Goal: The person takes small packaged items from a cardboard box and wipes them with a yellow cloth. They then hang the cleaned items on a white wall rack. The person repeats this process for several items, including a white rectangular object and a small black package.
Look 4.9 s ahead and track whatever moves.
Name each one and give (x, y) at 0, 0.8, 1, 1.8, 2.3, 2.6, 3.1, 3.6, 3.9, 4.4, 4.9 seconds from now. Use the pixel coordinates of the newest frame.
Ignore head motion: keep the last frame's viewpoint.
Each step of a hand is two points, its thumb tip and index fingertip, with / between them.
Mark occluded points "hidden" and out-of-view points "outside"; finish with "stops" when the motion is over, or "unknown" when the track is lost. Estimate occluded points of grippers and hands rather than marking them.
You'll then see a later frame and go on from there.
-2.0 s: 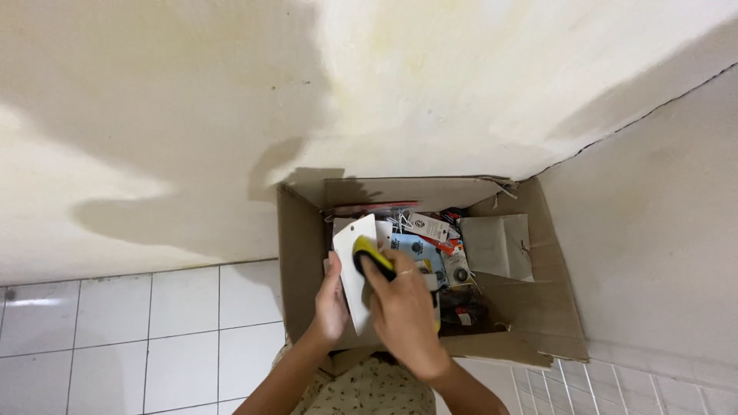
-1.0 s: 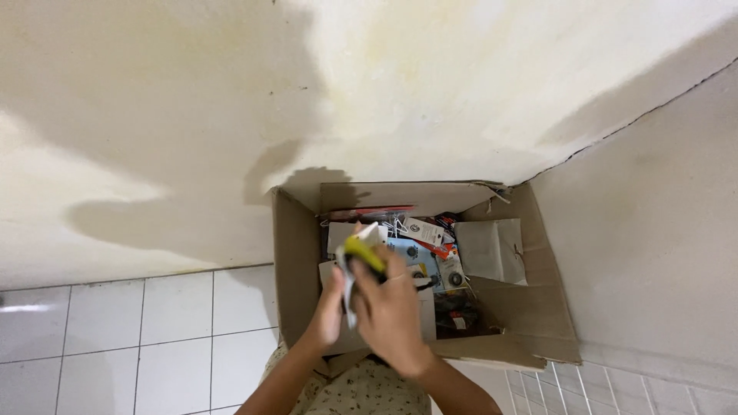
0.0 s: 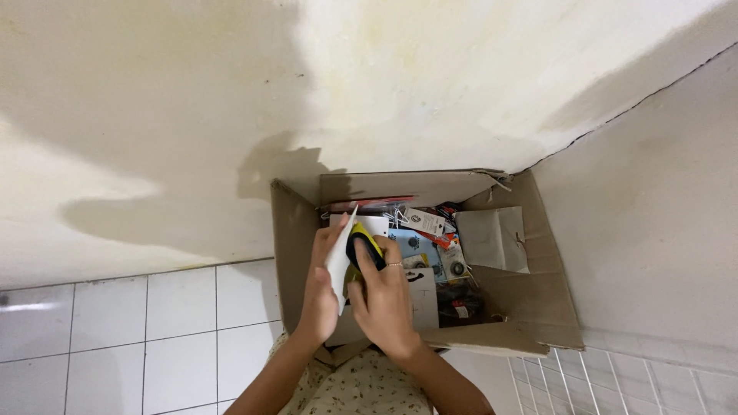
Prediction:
yellow cloth with black trim: (363, 248) (356, 296) (372, 278) (355, 298) (369, 299) (371, 302) (345, 288) (367, 263) (366, 261) stops
black parts package with white back: (340, 259) (312, 246) (314, 249) (308, 248) (313, 249) (316, 254) (340, 244) (340, 265) (340, 269) (339, 265) (335, 272)
left hand: (317, 268)/(344, 216) (256, 232)/(300, 190) (261, 234)/(306, 193) (260, 235)/(296, 194) (256, 245)/(310, 206) (261, 244)/(318, 207) (303, 237)/(333, 197) (309, 252)/(344, 213) (310, 253)/(345, 217) (321, 257)/(341, 216) (310, 273)/(337, 236)
right hand: (357, 280)/(363, 243) (354, 310)/(348, 302) (371, 300)/(367, 275) (361, 328)/(347, 291) (366, 309)/(364, 290) (368, 316)/(363, 292) (346, 327)/(338, 287) (366, 286)/(361, 255) (368, 283)/(360, 249) (360, 276)/(350, 241) (362, 274)/(353, 245)

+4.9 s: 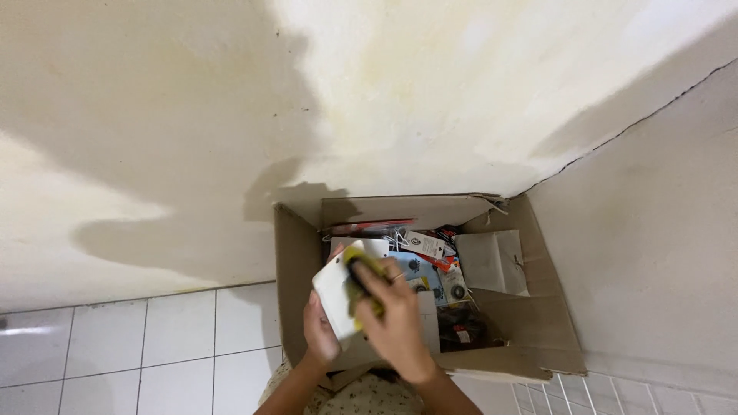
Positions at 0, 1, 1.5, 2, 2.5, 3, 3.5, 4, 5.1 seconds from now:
yellow cloth with black trim: (364, 277) (338, 307) (360, 290) (385, 267) (367, 273) (351, 282) (366, 274) (346, 300) (347, 328)
black parts package with white back: (338, 293) (330, 270) (327, 285) (359, 296) (351, 303) (357, 269) (340, 287) (348, 271) (317, 260)
left hand: (313, 293)/(340, 257) (294, 265)/(329, 232) (292, 267)/(336, 246) (344, 278)/(370, 254) (339, 281)/(369, 254) (333, 273)/(364, 244) (315, 269)/(346, 236) (321, 271)/(363, 254) (262, 253)/(296, 210)
right hand: (364, 295)/(355, 267) (338, 340)/(332, 312) (360, 316)/(352, 292) (378, 295)/(384, 260) (365, 300)/(360, 272) (348, 311)/(347, 287) (359, 305)/(360, 276) (347, 326)/(337, 302) (349, 339)/(341, 329)

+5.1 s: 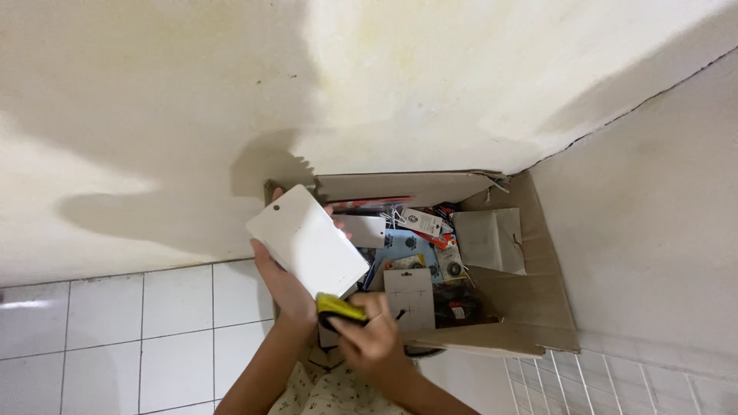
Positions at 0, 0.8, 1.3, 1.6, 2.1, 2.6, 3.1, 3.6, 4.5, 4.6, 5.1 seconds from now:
yellow cloth with black trim: (340, 311) (372, 277) (370, 258) (362, 262) (361, 248) (378, 238) (377, 292) (356, 310) (373, 281) (360, 284) (385, 291)
black parts package with white back: (308, 244) (316, 255) (334, 263) (339, 271) (350, 272) (353, 267) (334, 248) (321, 258) (357, 251) (345, 240) (326, 257)
left hand: (249, 237)/(284, 192) (266, 239)/(317, 203) (300, 249)/(334, 210) (305, 250)/(345, 216) (326, 258)/(357, 239) (333, 252)/(363, 236) (300, 231)/(315, 240) (279, 232)/(321, 195) (357, 249)/(367, 208) (335, 242)/(357, 207) (280, 225)/(306, 176)
right hand: (342, 322)/(334, 313) (370, 305)/(364, 277) (363, 286)/(362, 256) (361, 286)/(356, 259) (357, 278)/(354, 248) (374, 263)/(375, 230) (365, 282)/(368, 274) (351, 326)/(347, 311) (372, 289)/(361, 260) (357, 305)/(354, 278) (387, 296)/(395, 268)

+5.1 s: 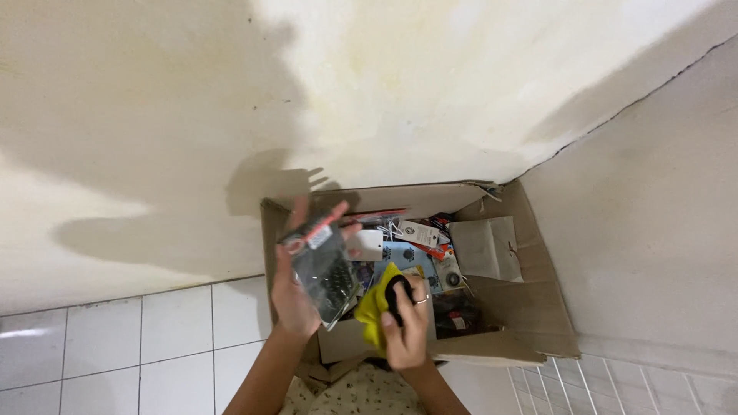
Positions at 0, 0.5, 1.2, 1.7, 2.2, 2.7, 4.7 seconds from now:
yellow cloth with black trim: (383, 303) (335, 286) (345, 287) (365, 289) (362, 329) (340, 320) hidden
black parts package with white back: (322, 271) (335, 257) (333, 263) (333, 282) (309, 270) (337, 265) outside
left hand: (276, 241)/(301, 193) (298, 262)/(351, 228) (298, 260)/(347, 225) (297, 248)/(351, 225) (243, 258)/(294, 209) (299, 259)/(337, 212) outside
right hand: (385, 309)/(392, 280) (316, 334)/(332, 282) (331, 320)/(338, 286) (367, 299)/(356, 277) (361, 312)/(359, 288) (347, 325)/(344, 294) outside

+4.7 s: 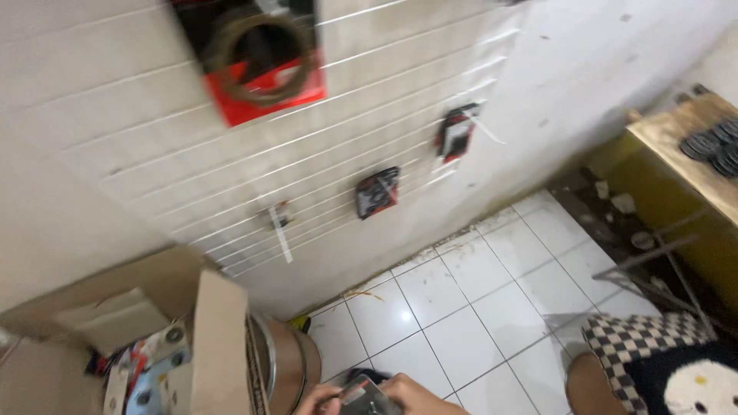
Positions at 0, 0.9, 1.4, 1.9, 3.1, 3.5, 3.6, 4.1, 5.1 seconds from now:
yellow cloth with black trim: hidden hidden hidden hidden (117, 407) (117, 407) (117, 407) outside (10, 315)
black parts package with white back: (364, 399) (564, 166) (534, 117) (509, 95) (475, 110) hidden hidden hidden hidden
left hand: (348, 389)/(347, 386) (565, 160)/(559, 158) (531, 106)/(529, 105) (502, 91)/(496, 90) (466, 263)/(465, 259) (278, 396)/(287, 382) outside outside outside
right hand: outside/(380, 413) (574, 155)/(574, 151) (541, 102)/(540, 99) (518, 76)/(516, 69) unknown

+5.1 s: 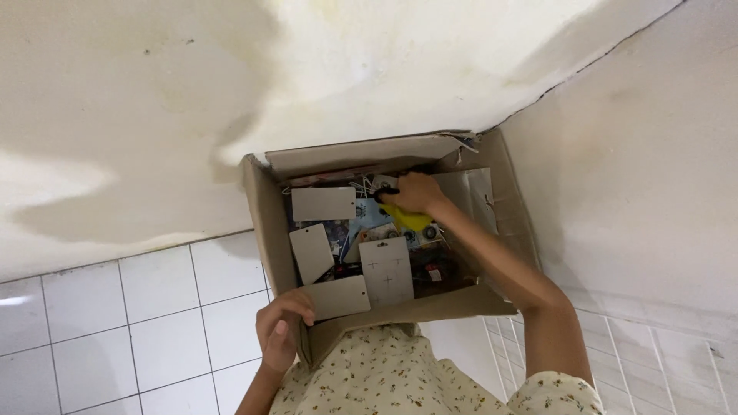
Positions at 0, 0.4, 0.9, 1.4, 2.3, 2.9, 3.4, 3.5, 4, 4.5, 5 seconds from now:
yellow cloth with black trim: (402, 212) (381, 227) (385, 248) (413, 286) (378, 255) (359, 268) (391, 243) (418, 219) (316, 283) (329, 290) (348, 285)
long white rectangular package: (323, 204) (323, 204) (359, 225) (344, 335) (318, 262) (335, 264) (324, 275) (319, 275) (298, 227) (312, 232) (319, 267)
left hand: (281, 322)/(309, 316) (291, 310)/(309, 317) (303, 295)/(315, 300) (316, 315)/(370, 307) (298, 283)/(315, 262) (343, 293)/(315, 251) (324, 297)/(305, 257) (320, 296)/(305, 253) (273, 279)/(311, 262) (298, 285)/(329, 266) (326, 302)/(325, 273)
right hand: (380, 199)/(407, 200) (359, 217)/(361, 194) (360, 252)/(359, 243) (389, 308)/(390, 301) (409, 302)/(403, 223) (345, 322)/(375, 272) (443, 235)/(441, 222) (466, 224)/(472, 214) (344, 344)/(339, 323) (351, 300)/(354, 264) (359, 261)/(370, 233)

